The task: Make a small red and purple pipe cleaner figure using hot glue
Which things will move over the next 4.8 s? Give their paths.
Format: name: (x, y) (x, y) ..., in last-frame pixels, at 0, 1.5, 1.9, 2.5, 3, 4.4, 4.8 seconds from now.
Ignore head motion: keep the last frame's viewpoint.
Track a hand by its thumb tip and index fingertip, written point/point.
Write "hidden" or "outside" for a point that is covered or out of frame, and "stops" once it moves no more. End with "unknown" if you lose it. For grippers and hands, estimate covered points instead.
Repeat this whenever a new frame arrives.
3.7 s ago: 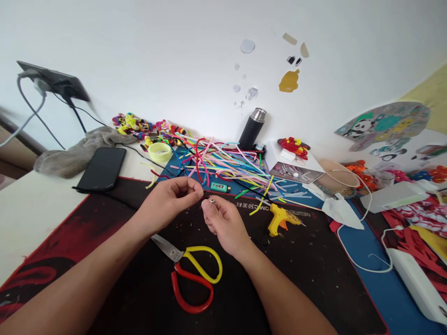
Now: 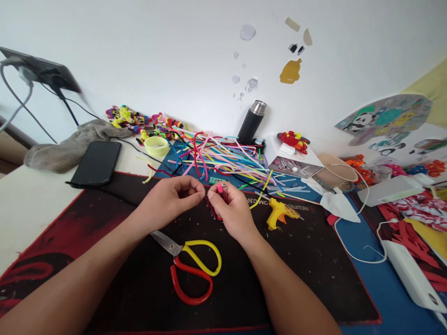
pink lighter: (221, 188) (221, 189) (221, 189) (221, 189) (220, 190) (230, 184) (223, 190)
small dark pipe cleaner piece: (207, 193) (192, 173) (196, 183) (205, 194) (205, 194) (195, 179) (203, 188)
left hand: (209, 196)/(203, 198) (195, 176)/(189, 179) (201, 181)/(194, 186) (208, 194)/(202, 198) (211, 194)/(202, 197) (201, 180)/(190, 187) (202, 182)/(193, 192)
right hand: (207, 192)/(210, 197) (206, 193)/(211, 199) (206, 193)/(211, 198) (205, 193)/(210, 198) (205, 194)/(209, 199) (212, 184)/(218, 191) (209, 186)/(217, 201)

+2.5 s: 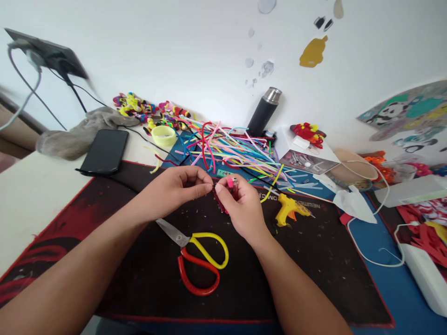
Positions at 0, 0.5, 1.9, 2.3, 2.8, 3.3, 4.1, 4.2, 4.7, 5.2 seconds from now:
pink lighter: (231, 182) (230, 183) (241, 177) (234, 184) (232, 182) stops
small dark pipe cleaner piece: (214, 186) (214, 187) (203, 170) (212, 180) (214, 183) (216, 186) (213, 182) (212, 181) (214, 182) (216, 183)
left hand: (218, 186)/(211, 190) (221, 187)/(210, 190) (210, 172)/(198, 178) (212, 174)/(202, 184) (215, 179)/(207, 190) (222, 186)/(212, 195) (216, 177)/(203, 191) (215, 173)/(203, 188) (218, 178)/(209, 190) (218, 181)/(211, 192)
right hand: (214, 185)/(219, 191) (214, 186)/(218, 192) (222, 176)/(228, 184) (219, 179)/(226, 194) (214, 182)/(218, 189) stops

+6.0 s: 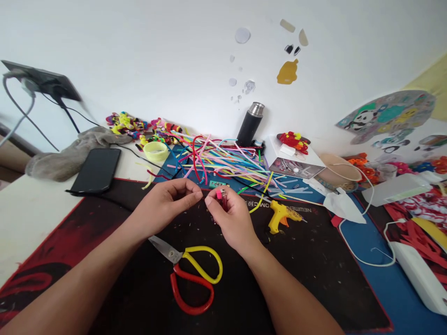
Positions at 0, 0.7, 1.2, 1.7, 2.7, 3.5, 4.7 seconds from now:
left hand: (206, 193)/(200, 201) (206, 196)/(200, 201) (206, 196)/(200, 202) (208, 200)/(198, 204) (209, 199)/(193, 211) (201, 194)/(192, 206) (198, 195)/(205, 202)

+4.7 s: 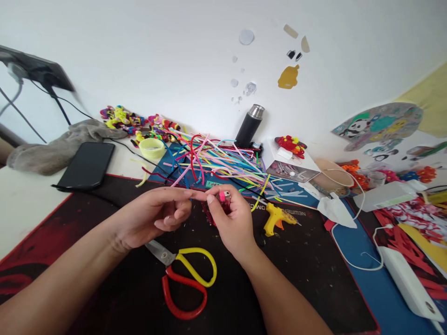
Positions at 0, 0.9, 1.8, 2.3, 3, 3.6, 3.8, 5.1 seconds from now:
pink lighter: (223, 196) (225, 194) (224, 195) (225, 194) (224, 194) (224, 194) (224, 194) (210, 201)
small dark pipe cleaner piece: (205, 195) (205, 199) (204, 199) (205, 197) (204, 198) (204, 198) (204, 198) (195, 189)
left hand: (195, 195)/(201, 202) (214, 203)/(205, 206) (213, 200)/(205, 204) (216, 199)/(204, 204) (214, 202)/(203, 204) (211, 199)/(203, 204) (209, 199)/(203, 204) (202, 190)/(191, 192)
right hand: (209, 195)/(207, 196) (206, 193)/(207, 197) (205, 193)/(206, 197) (207, 192)/(206, 197) (206, 193)/(206, 198) (205, 193)/(206, 198) (205, 193)/(206, 198) (195, 200)/(197, 210)

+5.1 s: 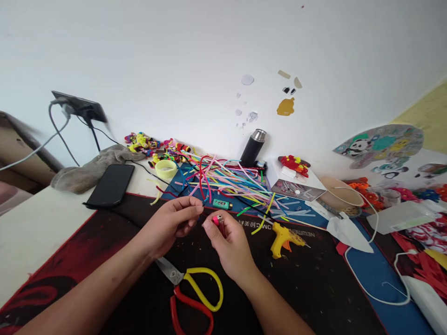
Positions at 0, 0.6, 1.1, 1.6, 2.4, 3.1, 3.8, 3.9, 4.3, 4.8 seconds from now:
pink lighter: (217, 220) (223, 215) (228, 212) stops
small dark pipe cleaner piece: (205, 208) (208, 214) (212, 216) (214, 217) (213, 215) (213, 213) (210, 213) (210, 213) (212, 214) (214, 216)
left hand: (211, 209)/(200, 211) (210, 212)/(204, 215) (210, 218)/(208, 222) (215, 217)/(212, 224) (218, 217)/(209, 224) (214, 217)/(209, 221) (211, 213)/(206, 220) (211, 214)/(206, 219) (211, 213)/(207, 220) (212, 217)/(210, 218)
right hand: (205, 219)/(205, 228) (211, 213)/(211, 223) (215, 210)/(216, 218) (215, 210)/(216, 219) (214, 212)/(215, 219) (217, 209)/(215, 215) (213, 212)/(213, 217) (213, 212)/(213, 218) (213, 212)/(215, 219) (215, 211)/(218, 219)

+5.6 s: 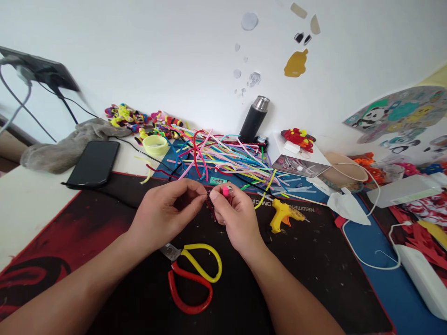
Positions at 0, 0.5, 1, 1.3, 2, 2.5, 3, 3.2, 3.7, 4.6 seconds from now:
pink lighter: (226, 191) (227, 190) (227, 190) (226, 191) (225, 192) (226, 189) (217, 195) (213, 197) (214, 201) (211, 208)
left hand: (205, 196)/(204, 199) (206, 191)/(201, 196) (207, 193)/(202, 200) (210, 195)/(205, 201) (214, 198)/(207, 203) (211, 194)/(203, 200) (209, 189)/(196, 193) (211, 191)/(197, 193) (210, 188)/(199, 194) (213, 200)/(201, 199)
right hand: (209, 189)/(213, 198) (210, 186)/(213, 196) (209, 190)/(211, 196) (209, 191)/(211, 198) (208, 191)/(212, 198) (209, 187)/(212, 196) (203, 194)/(208, 205) (197, 198)/(207, 211) (198, 196)/(209, 216) (197, 207)/(202, 219)

